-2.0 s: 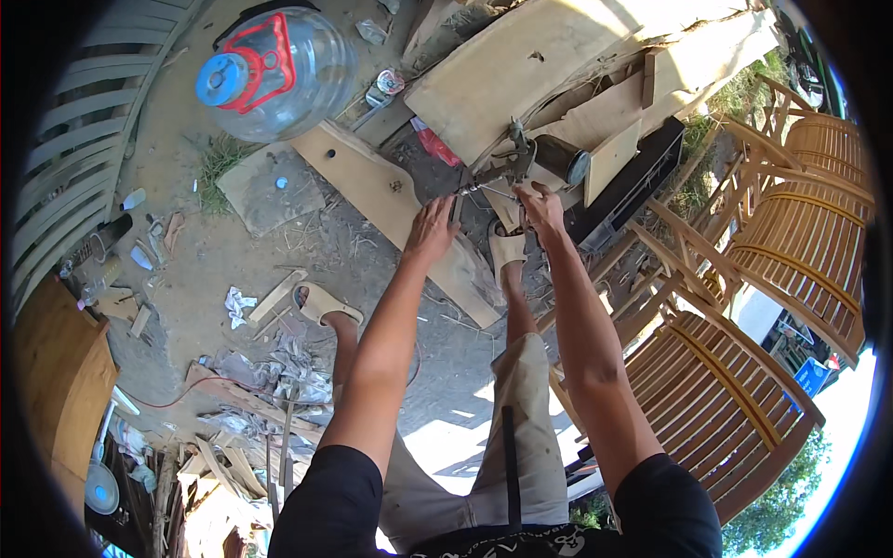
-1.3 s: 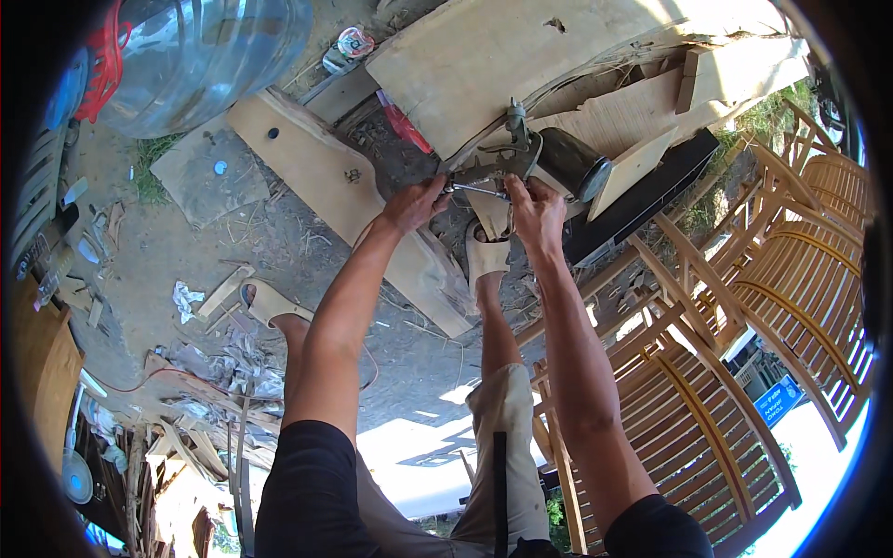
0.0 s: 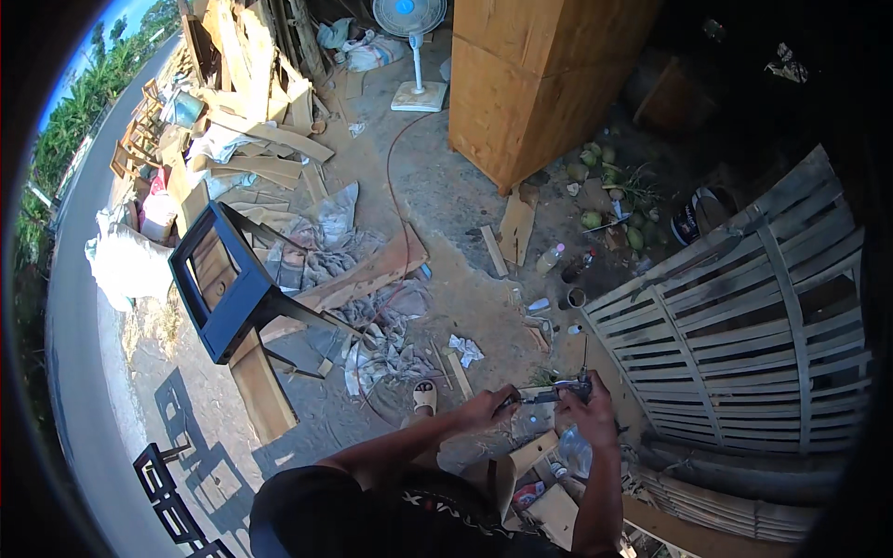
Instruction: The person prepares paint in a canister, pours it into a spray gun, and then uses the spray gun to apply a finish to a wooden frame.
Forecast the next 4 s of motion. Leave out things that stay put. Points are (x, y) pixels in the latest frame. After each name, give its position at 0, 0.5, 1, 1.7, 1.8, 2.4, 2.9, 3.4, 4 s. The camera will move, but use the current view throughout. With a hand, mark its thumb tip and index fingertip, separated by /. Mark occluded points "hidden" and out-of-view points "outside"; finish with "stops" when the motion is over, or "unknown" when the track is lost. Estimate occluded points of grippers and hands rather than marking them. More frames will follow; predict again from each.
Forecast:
air blow gun with thin nozzle: (569, 391) (508, 222) (375, 150) (253, 133) (244, 149) (185, 264) (231, 266) (212, 178) (170, 233)
red air hose: (402, 251) (379, 195) (335, 202) (302, 159) (301, 152) (264, 215) (260, 191) (282, 158) (245, 184)
left hand: (516, 408)/(514, 399) (495, 279)/(487, 278) (392, 194)/(411, 210) (271, 175)/(280, 177) (232, 167)/(244, 169) (175, 57)/(182, 58) (309, 277)/(308, 284) (271, 250)/(250, 256) (251, 236)/(235, 244)
right hand: (564, 391)/(571, 383) (508, 225)/(507, 212) (372, 156)/(358, 147) (247, 138)/(255, 143) (237, 154)/(250, 157) (183, 268)/(199, 262) (230, 265)/(237, 254) (211, 184)/(221, 173) (169, 233)/(180, 226)

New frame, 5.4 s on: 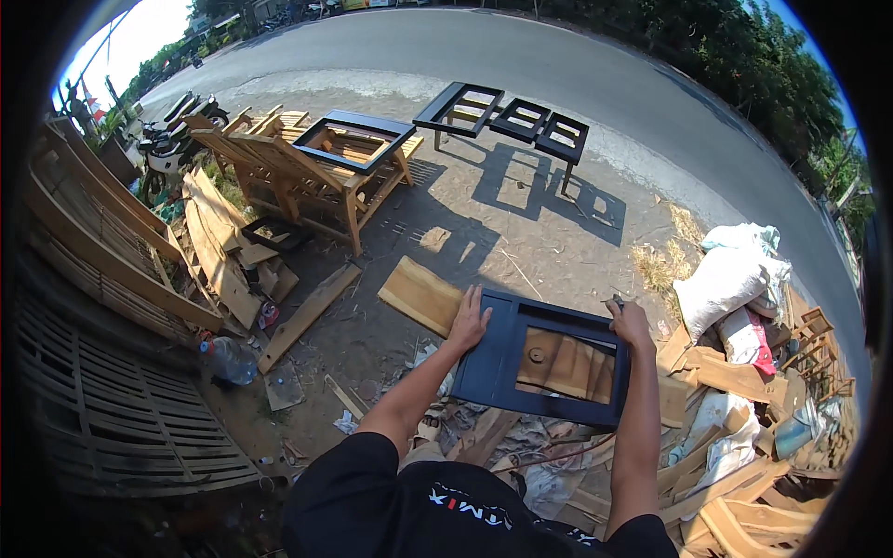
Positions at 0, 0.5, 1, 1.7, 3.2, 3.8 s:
air blow gun with thin nozzle: (618, 303) (659, 339) (660, 443) (661, 391) (544, 348) (517, 344)
red air hose: (565, 453) (603, 460) (611, 506) (590, 479) (522, 482) (491, 429)
left hand: (490, 308)/(477, 283) (573, 305)/(563, 299) (600, 410)/(606, 387) (614, 394)/(620, 384) (486, 396)/(496, 358) (462, 342)/(457, 321)
right hand: (606, 303)/(613, 318) (651, 336)/(653, 359) (655, 439)/(645, 455) (663, 383)/(649, 402) (529, 345)/(531, 362) (496, 345)/(509, 359)

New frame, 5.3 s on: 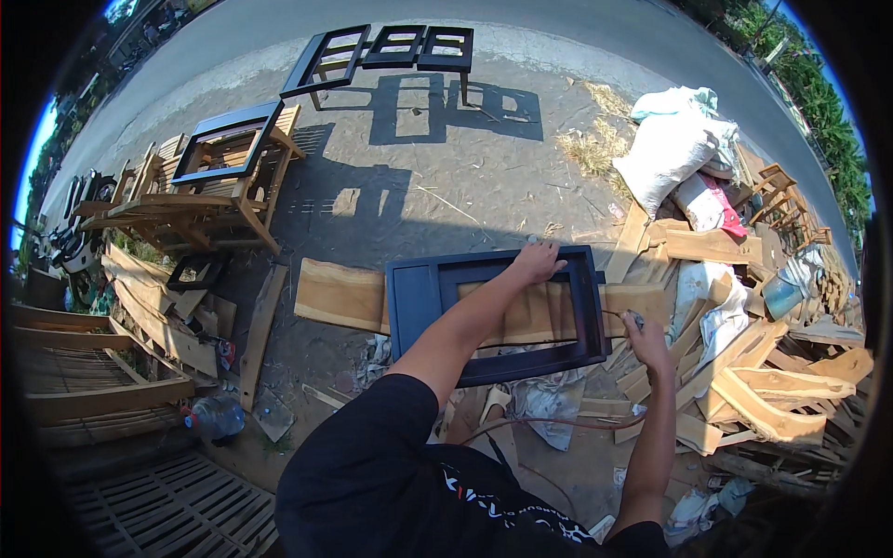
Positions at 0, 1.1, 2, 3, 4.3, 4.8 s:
air blow gun with thin nozzle: (638, 321) (607, 370) (600, 331) (571, 379) (633, 296) (637, 347)
red air hose: (565, 421) (591, 455) (554, 449) (519, 474) hidden (618, 383)
left hand: (565, 264)/(554, 248) (523, 376)/(539, 352) (447, 391)/(447, 342) (426, 380)/(401, 341) (584, 254)/(579, 239) (573, 244)/(568, 240)
right hand: (626, 314)/(629, 332) (596, 374)/(597, 388) (589, 328)/(602, 347) (559, 376)/(568, 389) (629, 295)/(621, 319) (638, 343)/(628, 351)

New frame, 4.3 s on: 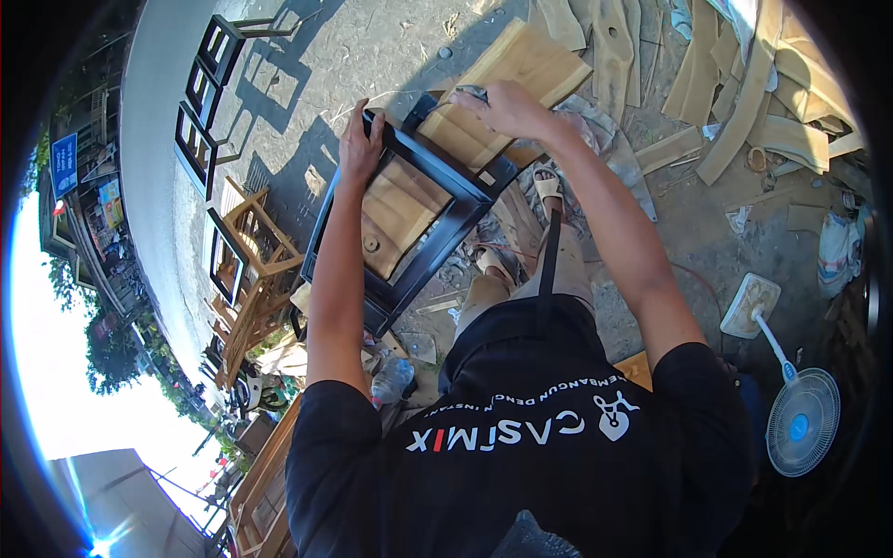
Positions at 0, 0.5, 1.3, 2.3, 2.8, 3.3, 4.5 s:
air blow gun with thin nozzle: (467, 95) (527, 155) (367, 206) (347, 397) (338, 387) (352, 337) (351, 364)
spray gun with dark paint canister: hidden hidden hidden hidden (334, 348) (334, 348) (318, 359)
red air hose: hidden (516, 232) (480, 252) (416, 417) (390, 404) (370, 367) (386, 367)
left hand: (383, 114)/(371, 103) (378, 108)/(377, 103) (336, 244)/(316, 243) (379, 407)/(380, 398) (361, 393)/(363, 391) (365, 365)/(370, 362) (380, 364)/(384, 360)
right hand: (449, 111)/(491, 125) (511, 157)/(526, 160) (357, 226)/(387, 210) (344, 402)/(354, 397) (339, 393)/(345, 388) (353, 343)/(351, 337) (332, 355)/(332, 350)

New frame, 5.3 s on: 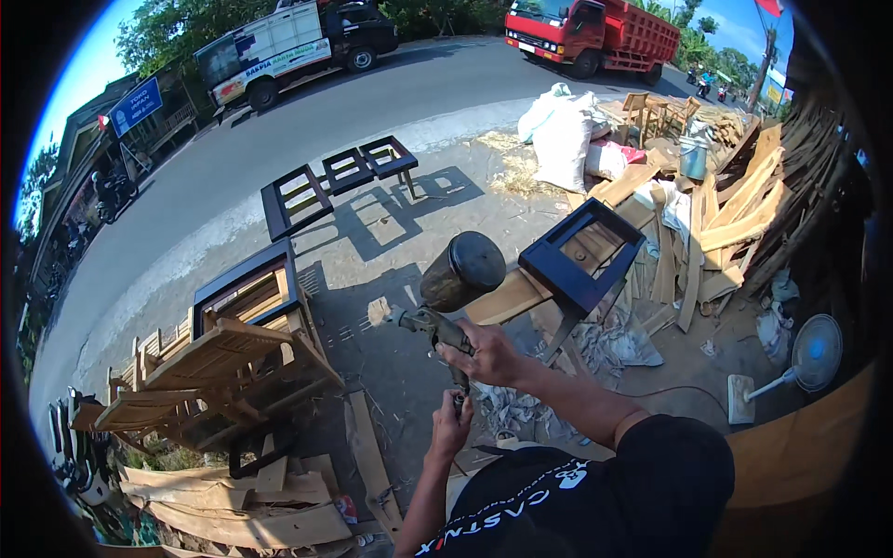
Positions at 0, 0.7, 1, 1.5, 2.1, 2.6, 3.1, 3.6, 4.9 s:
spray gun with dark paint canister: (446, 296) (599, 292) (600, 331) (596, 404) (664, 476) (685, 492) (698, 483) (643, 490) (613, 502)
round dark canister lid: (477, 259) (641, 274) (644, 332) (612, 399) (686, 482) (707, 508) (650, 536) (592, 517) (598, 520)
red air hose: (460, 412) (508, 408) (498, 418) (672, 401) (702, 430) (721, 429) (724, 425) (613, 497) (568, 488)
left hand: (473, 398)/(463, 392) (542, 392)/(536, 391) (535, 354)/(536, 315) (582, 417)/(609, 387) (641, 480)/(664, 477) (662, 492)/(681, 499) (673, 485)/(696, 488) (619, 487)/(641, 491) (597, 498)/(608, 501)
right hand: (443, 350)/(448, 330) (570, 326)/(574, 317) (570, 356)/(583, 350) (555, 424)/(578, 428) (660, 473)/(681, 481) (690, 504)/(704, 513) (644, 553)/(645, 541) (591, 508)/(591, 523) outside

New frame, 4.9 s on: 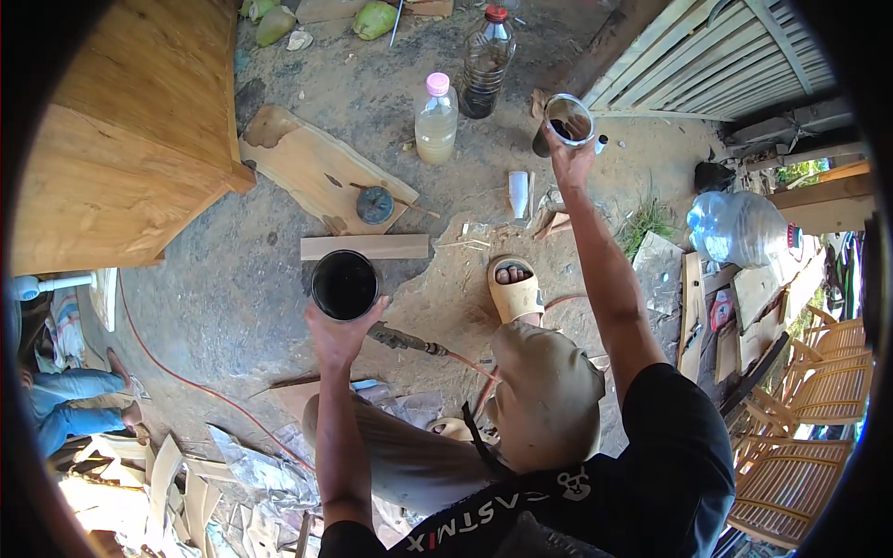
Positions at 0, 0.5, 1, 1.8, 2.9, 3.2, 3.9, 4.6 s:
spray gun with dark paint canister: (346, 287) (371, 269) (380, 270) (391, 269) (384, 268) (383, 267) (315, 261) (299, 257)
clear plastic cup of dark paint: (564, 124) (441, 228) (331, 337) (321, 351) (310, 351) (338, 321) (552, 136) (538, 111)
red air hose: (472, 365) (457, 389) (446, 405) (446, 409) (449, 404) (451, 401) (459, 369) (439, 363)
left hand: (382, 297)/(351, 272) (396, 288)/(351, 250) (405, 296)/(352, 249) (415, 295)/(365, 243) (410, 294)/(361, 242) (410, 293)/(365, 242) (344, 276)/(325, 254) (331, 266)/(316, 250)
right hand: (545, 126)/(576, 116) (480, 216)/(490, 142) (443, 257)/(400, 192) (462, 256)/(389, 206) (454, 256)/(378, 210) (442, 259)/(398, 197) (529, 137)/(559, 109) (528, 111)/(551, 99)

